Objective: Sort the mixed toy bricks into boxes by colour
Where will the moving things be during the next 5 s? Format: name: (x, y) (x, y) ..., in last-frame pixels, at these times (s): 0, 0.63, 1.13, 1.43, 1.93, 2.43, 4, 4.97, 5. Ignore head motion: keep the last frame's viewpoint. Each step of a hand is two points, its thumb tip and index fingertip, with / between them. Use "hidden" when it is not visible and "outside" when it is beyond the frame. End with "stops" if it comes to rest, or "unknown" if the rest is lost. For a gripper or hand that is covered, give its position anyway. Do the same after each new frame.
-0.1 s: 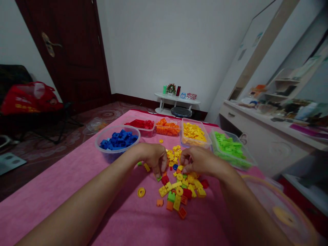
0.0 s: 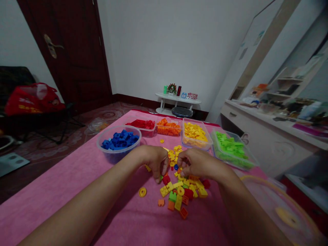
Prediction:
small green brick: (161, 178) (170, 146) hidden hidden hidden hidden hidden hidden hidden
left hand: (158, 182)/(164, 178) (167, 148)/(167, 149) (179, 144)/(182, 143) (179, 151)/(182, 146) (180, 163)/(182, 160) (167, 149)/(171, 147) (169, 152)/(171, 150) (163, 155)/(163, 152) (163, 155)/(163, 151)
right hand: (185, 175)/(182, 168) (178, 179)/(178, 183) (178, 139)/(174, 138) (216, 130)/(214, 128) (188, 159)/(185, 153) (180, 152)/(175, 146) (197, 153)/(194, 152) (183, 151)/(182, 147) (183, 150)/(182, 147)

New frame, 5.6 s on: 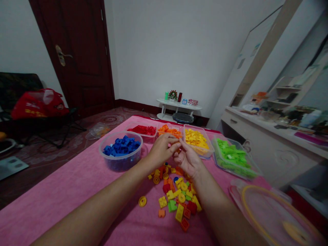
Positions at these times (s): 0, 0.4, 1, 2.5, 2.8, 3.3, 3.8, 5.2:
handful of yellow bricks: (183, 150) (184, 145) (188, 142) hidden (191, 172) (182, 149) (180, 148) hidden
left hand: (179, 144)/(182, 145) (180, 142)/(181, 139) (170, 154)/(173, 153) (198, 218)/(206, 198) (174, 176)/(177, 176) (173, 153)/(176, 150) (179, 149)/(184, 136) (174, 162)/(175, 162)
right hand: (179, 138)/(176, 142) (182, 139)/(182, 139) (182, 143)/(179, 142) (202, 179)/(197, 175) (197, 177)/(194, 174) (180, 153)/(182, 151) (179, 139)/(175, 142) (183, 154)/(179, 152)

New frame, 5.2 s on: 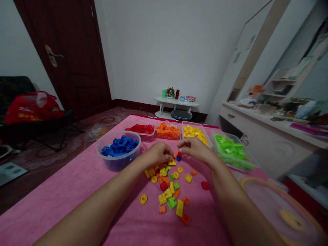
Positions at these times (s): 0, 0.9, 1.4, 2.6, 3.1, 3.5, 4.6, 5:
handful of yellow bricks: hidden (172, 164) (176, 146) (174, 147) (179, 143) hidden hidden hidden
left hand: (173, 159)/(174, 159) (165, 166)/(167, 162) (163, 155)/(165, 152) (177, 141)/(179, 139) (172, 134)/(175, 132) (168, 135)/(171, 132) (163, 156)/(167, 154) (160, 156)/(161, 155)
right hand: (181, 151)/(178, 149) (175, 167)/(170, 164) (176, 151)/(175, 147) (177, 137)/(169, 142) (181, 135)/(177, 137) unknown

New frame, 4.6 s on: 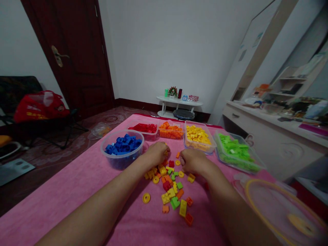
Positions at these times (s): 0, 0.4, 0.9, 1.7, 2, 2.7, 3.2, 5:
handful of yellow bricks: hidden hidden (177, 161) (178, 160) (180, 140) (179, 150) (180, 151) hidden
left hand: (166, 155)/(170, 153) (163, 155)/(164, 155) (164, 160)/(166, 159) (165, 167)/(166, 163) (168, 145)/(168, 143) (176, 142)/(181, 132) (177, 149)/(180, 147) (170, 151)/(173, 150)
right hand: (186, 172)/(184, 165) (185, 177)/(184, 170) (179, 163)/(176, 162) (179, 161)/(177, 160) (178, 140)/(177, 139) (183, 135)/(174, 140) (182, 136)/(169, 139) (219, 111)/(208, 115)

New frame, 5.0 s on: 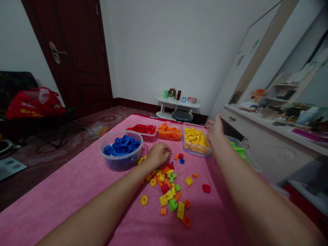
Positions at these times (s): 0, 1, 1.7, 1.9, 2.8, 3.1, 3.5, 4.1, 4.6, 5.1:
handful of yellow bricks: hidden hidden (187, 159) (176, 160) (174, 161) (175, 161) (184, 146) (194, 136) (202, 129) hidden
left hand: (168, 152)/(171, 151) (166, 138)/(170, 137) (165, 149)/(168, 150) (162, 155)/(167, 157) (160, 153)/(162, 153) (160, 155)/(161, 155) (175, 135)/(175, 133) (180, 144)/(185, 140) (175, 137)/(180, 136) (174, 136)/(179, 135)
right hand: (218, 114)/(207, 117) (156, 167)/(152, 164) (184, 163)/(182, 163) (173, 166)/(170, 163) (175, 163)/(173, 160) (177, 162)/(174, 159) (184, 142)/(184, 140) unknown

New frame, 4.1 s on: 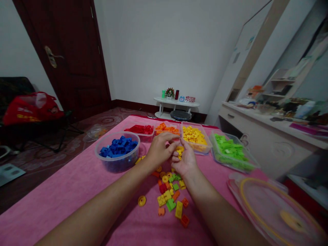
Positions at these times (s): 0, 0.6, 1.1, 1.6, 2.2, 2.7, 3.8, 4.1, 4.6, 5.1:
handful of yellow bricks: (191, 135) (199, 127) hidden hidden hidden hidden hidden hidden hidden hidden
handful of red bricks: hidden hidden hidden hidden hidden hidden (171, 149) (164, 146) (135, 120) hidden
left hand: (176, 143)/(181, 139) (171, 136)/(176, 135) (169, 135)/(175, 134) (171, 137)/(177, 136) (170, 150)/(174, 152) (169, 154)/(173, 155) (166, 138)/(173, 143) (166, 138)/(170, 139) (142, 109)/(143, 113) (159, 166)/(164, 151)

